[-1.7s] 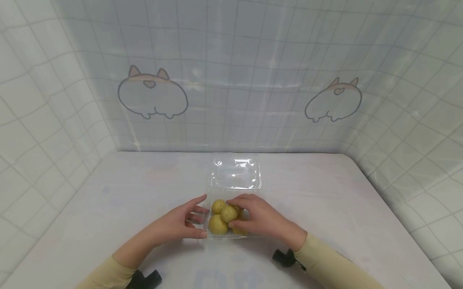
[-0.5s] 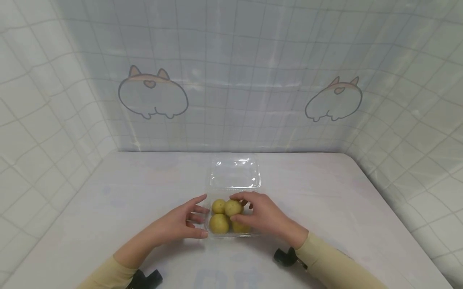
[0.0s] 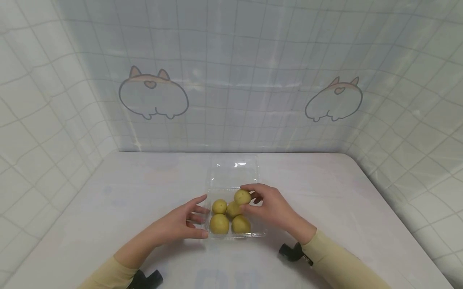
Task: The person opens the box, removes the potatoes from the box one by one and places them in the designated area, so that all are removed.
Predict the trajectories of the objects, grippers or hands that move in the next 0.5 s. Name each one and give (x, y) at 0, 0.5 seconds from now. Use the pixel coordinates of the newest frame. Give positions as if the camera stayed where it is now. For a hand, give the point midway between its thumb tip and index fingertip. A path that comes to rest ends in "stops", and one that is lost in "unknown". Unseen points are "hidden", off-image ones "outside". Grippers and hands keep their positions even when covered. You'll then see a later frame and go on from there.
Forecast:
small yellow potato: (242, 197) (255, 188)
right hand: (234, 201) (248, 190)

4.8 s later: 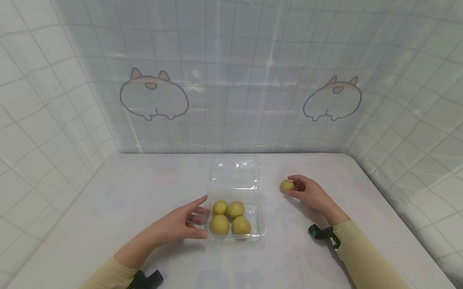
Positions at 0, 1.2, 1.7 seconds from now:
right hand: (282, 186) (284, 177) (276, 178)

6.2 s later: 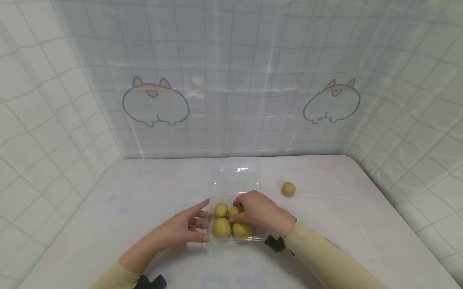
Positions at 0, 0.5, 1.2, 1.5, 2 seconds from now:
small yellow potato: (235, 213) (236, 212) (237, 209) (238, 205) (242, 199)
right hand: (226, 217) (225, 216) (226, 212) (229, 207) (234, 201)

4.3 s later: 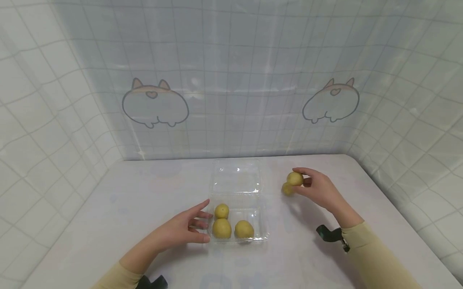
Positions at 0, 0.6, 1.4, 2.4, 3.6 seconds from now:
small yellow potato: (295, 179) (306, 178) (313, 181) (314, 186) hidden
right hand: (288, 180) (300, 178) (307, 180) (308, 185) unknown

